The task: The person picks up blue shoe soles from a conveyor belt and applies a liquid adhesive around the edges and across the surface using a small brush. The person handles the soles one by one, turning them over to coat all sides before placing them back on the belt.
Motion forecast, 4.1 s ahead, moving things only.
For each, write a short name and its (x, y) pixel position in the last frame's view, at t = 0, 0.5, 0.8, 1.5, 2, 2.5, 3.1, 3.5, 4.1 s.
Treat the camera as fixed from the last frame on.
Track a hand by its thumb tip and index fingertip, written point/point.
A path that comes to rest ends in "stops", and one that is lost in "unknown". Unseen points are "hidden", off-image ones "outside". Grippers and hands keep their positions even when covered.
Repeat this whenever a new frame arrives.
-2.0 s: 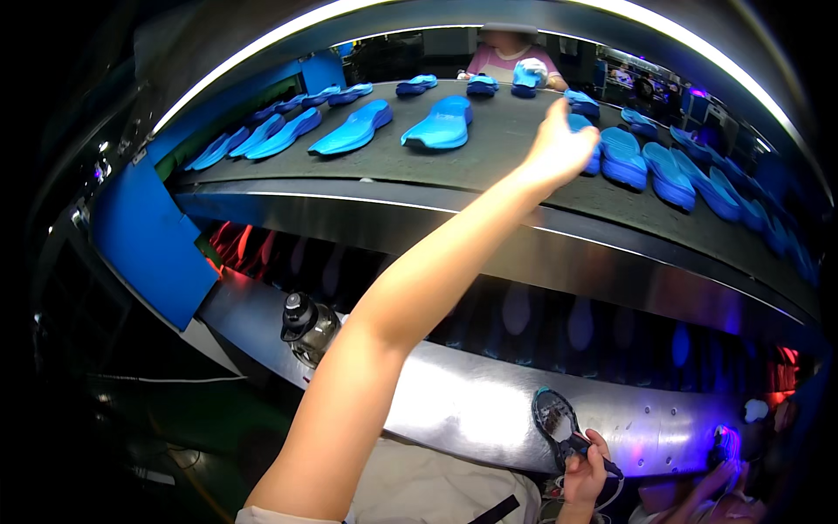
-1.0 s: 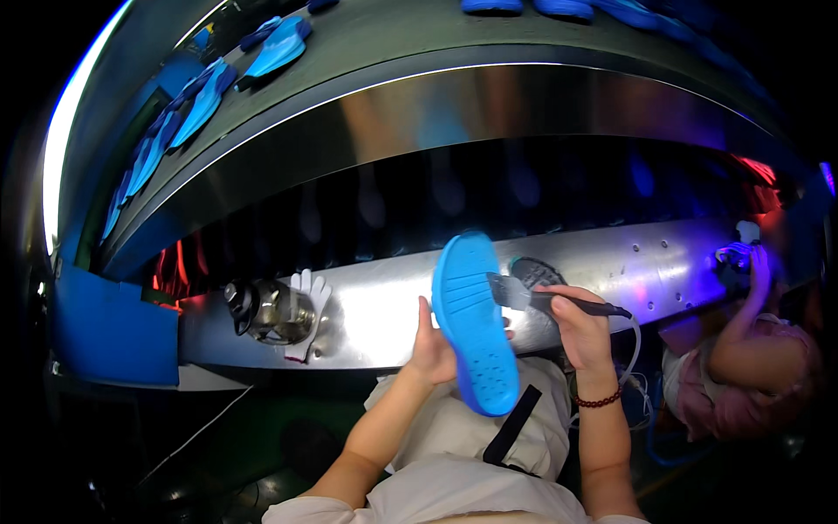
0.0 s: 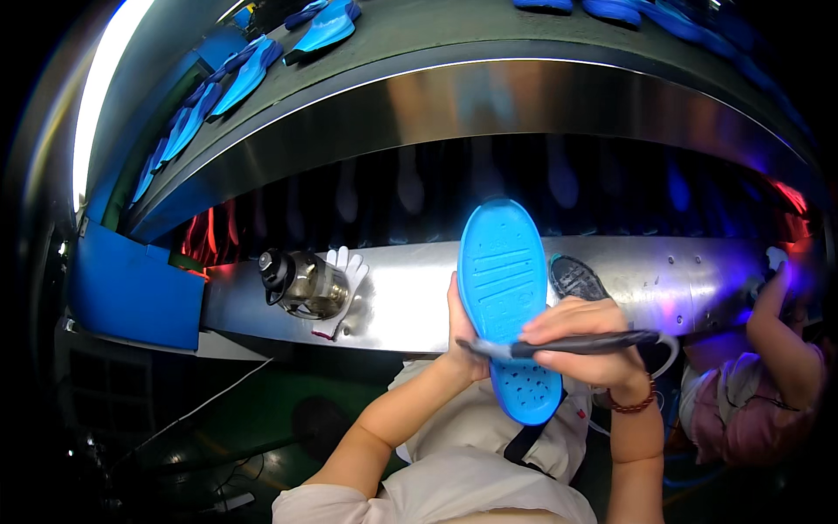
black-handled glue brush: (563, 346) (568, 355) (571, 367) (555, 360) (566, 387) (580, 344) (536, 327) (531, 355) (541, 332)
blue shoe sole: (511, 309) (471, 269) (449, 257) (531, 224) (544, 333) (512, 316) (498, 288) (480, 286) (480, 230)
left hand: (454, 273)/(524, 266) (401, 264)/(492, 240) (372, 252)/(465, 219) (448, 280)/(498, 256) (507, 316)/(531, 324) (445, 295)/(484, 305) (445, 252)/(510, 249) (416, 247)/(488, 231) (404, 255)/(468, 232)
right hand: (541, 355)/(534, 337) (546, 363)/(539, 348) (553, 376)/(548, 361) (539, 374)/(531, 350) (554, 395)/(540, 381) (571, 354)/(565, 334) (522, 324)/(523, 312) (511, 357)/(506, 341) (535, 347)/(533, 325)

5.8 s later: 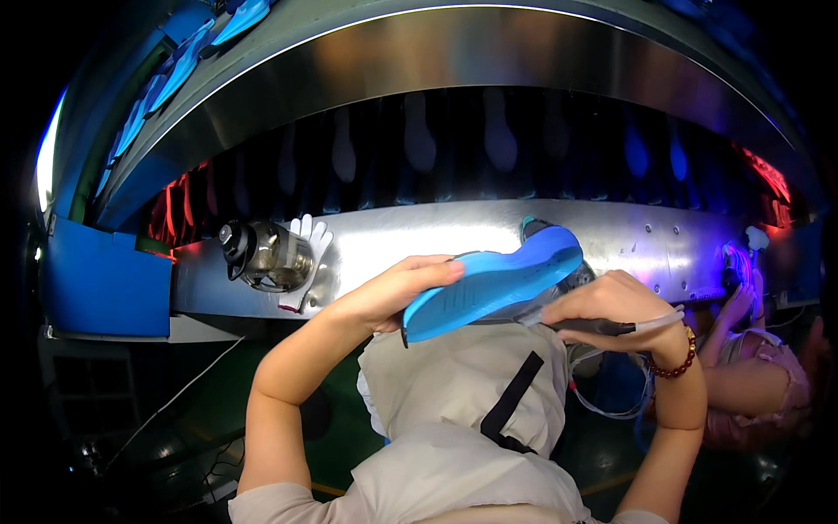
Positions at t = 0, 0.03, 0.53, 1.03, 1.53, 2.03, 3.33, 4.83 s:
black-handled glue brush: (583, 325) (588, 322) (611, 241) (598, 292) (595, 275) (616, 282) (548, 243) (587, 358)
blue shoe sole: (495, 284) (496, 280) (513, 258) outside outside stops
blue shoe sole: hidden hidden outside outside outside outside (517, 278) (463, 230)
left hand: (466, 264)/(477, 272) (462, 263)/(475, 268) (474, 251)/(507, 251) outside outside outside (464, 249)/(525, 245) (380, 223)/(495, 198)
right hand: (566, 334)/(552, 317) (570, 335)/(555, 317) (598, 228)/(594, 216) (610, 293)/(595, 277) (599, 274)/(586, 262) (611, 282)/(604, 265) (537, 246)/(532, 232) (575, 366)/(569, 351)

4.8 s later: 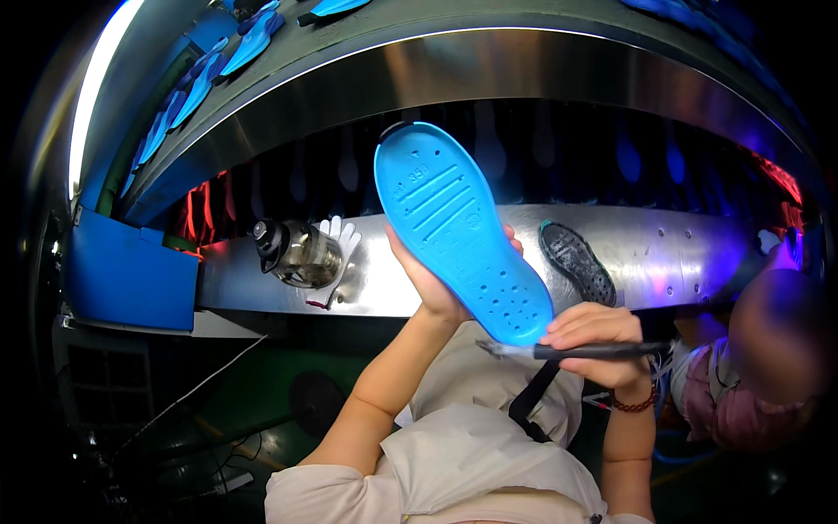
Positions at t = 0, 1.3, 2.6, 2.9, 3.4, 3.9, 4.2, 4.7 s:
black-handled glue brush: (574, 351) (609, 351) (559, 366) (572, 356) (568, 323) (571, 329) (568, 358) (604, 344)
blue shoe sole: (461, 233) (535, 304) (479, 246) (471, 228) (515, 187) (525, 169) (567, 255) (527, 302)
left hand: (386, 227)/(488, 204) (507, 273)/(529, 292) (413, 209)/(491, 194) (402, 191)/(486, 181) (449, 221)/(505, 208) (448, 195)/(515, 191) (505, 225)/(545, 246) (503, 270)/(519, 296)
right hand: (562, 359)/(555, 344) (584, 360)/(576, 347) (536, 368)/(526, 353) (558, 367)/(552, 351) (552, 331)/(554, 306) (551, 338)/(546, 316) (551, 366)/(540, 346) (587, 348)/(571, 336)

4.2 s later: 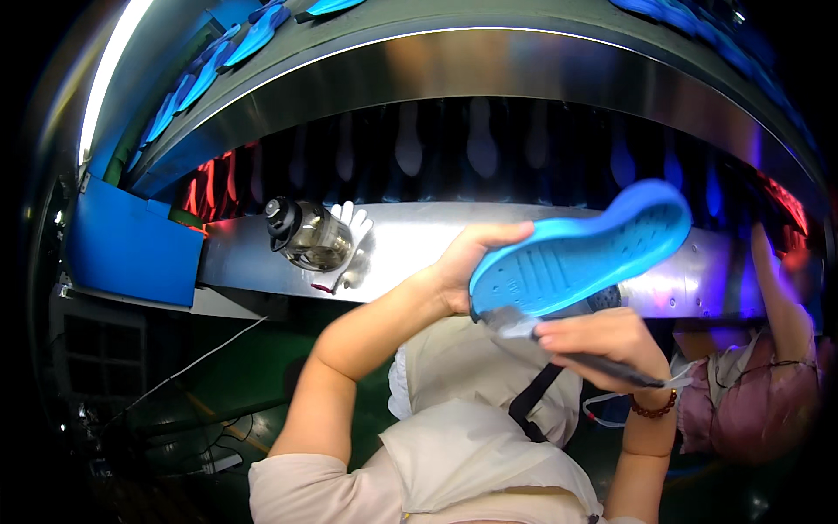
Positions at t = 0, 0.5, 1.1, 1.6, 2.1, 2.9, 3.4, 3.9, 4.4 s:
black-handled glue brush: (579, 354) (613, 342) (586, 312) (598, 311) (637, 298) (647, 299) (654, 289) (594, 235) (630, 244)
blue shoe sole: (580, 255) (540, 299) (536, 256) (534, 242) outside stops
blue shoe sole: (643, 3) (643, 3) (643, 3) (643, 3) (643, 3) outside (542, 252) (560, 264) (552, 260)
left hand: (525, 222)/(561, 245) (523, 265)/(533, 292) (493, 229)/(523, 243) (492, 228)/(523, 235) (363, 0)/outside outside (504, 227)/(565, 253) (508, 234)/(567, 238) (501, 215)/(584, 236)
right hand: (562, 361)/(554, 341) (596, 346)/(582, 333) (575, 325)/(559, 301) (580, 305)/(574, 284) (647, 295)/(638, 272) (644, 296)/(645, 279) (651, 284)/(648, 267) (578, 230)/(579, 217) (610, 246)/(610, 224)

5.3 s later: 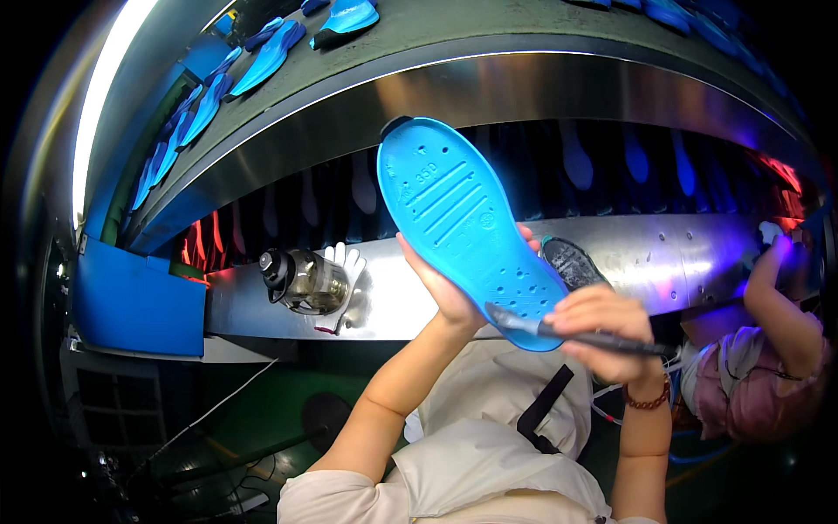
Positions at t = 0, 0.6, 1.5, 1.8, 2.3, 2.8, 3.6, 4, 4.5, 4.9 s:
black-handled glue brush: (583, 335) (585, 315) (605, 346) (599, 331) (558, 317) (565, 385) (560, 336) (577, 338) (594, 386) (603, 352)
blue shoe sole: (469, 233) (507, 189) (535, 320) (514, 303) (501, 280) (475, 268) (503, 198) (522, 192) (556, 312) (533, 321)
left hand: (391, 238)/(501, 210) (437, 244)/(517, 222) (494, 293)/(526, 307) (449, 277)/(491, 283) (447, 240)/(522, 243) (404, 234)/(493, 219) (442, 240)/(496, 223) (439, 226)/(503, 214) (517, 282)/(539, 300) (510, 295)/(520, 312)
right hand: (567, 343)/(561, 325) (583, 320)/(574, 300) (587, 364)/(575, 349) (588, 345)/(582, 324) (543, 320)/(542, 305) (544, 390)/(532, 374) (548, 350)/(543, 325) (561, 348)/(554, 326) (569, 389)/(554, 381) (591, 362)/(578, 349)

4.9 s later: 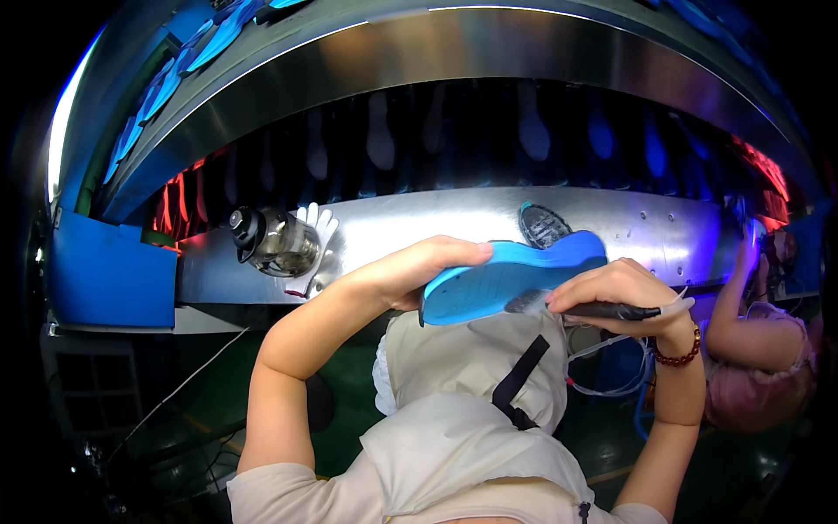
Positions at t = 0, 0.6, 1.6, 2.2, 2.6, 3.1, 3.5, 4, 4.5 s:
black-handled glue brush: (587, 309) (592, 274) (611, 271) (632, 260) (655, 265) (581, 207) (591, 262) (593, 297) (588, 303)
blue shoe sole: (513, 279) (514, 231) outside stops
blue shoe sole: outside outside outside outside (537, 253) (542, 251) (513, 236) (514, 212) (478, 168)
blue shoe sole: hidden outside outside (675, 6) stops
left hand: (495, 244)/(501, 267) (477, 211)/(507, 222) outside outside (493, 239)/(541, 241) (480, 216)/(550, 221) (450, 201)/(533, 214) (441, 187)/(538, 192) (385, 173)/(493, 146)
right hand: (575, 319)/(562, 305) (572, 259)/(570, 242) (618, 266)/(605, 257) (622, 258)/(622, 240) (650, 266)/(648, 245) (561, 206)/(557, 194) (573, 274)/(564, 252) (573, 303)/(566, 279) (577, 308)/(572, 288)

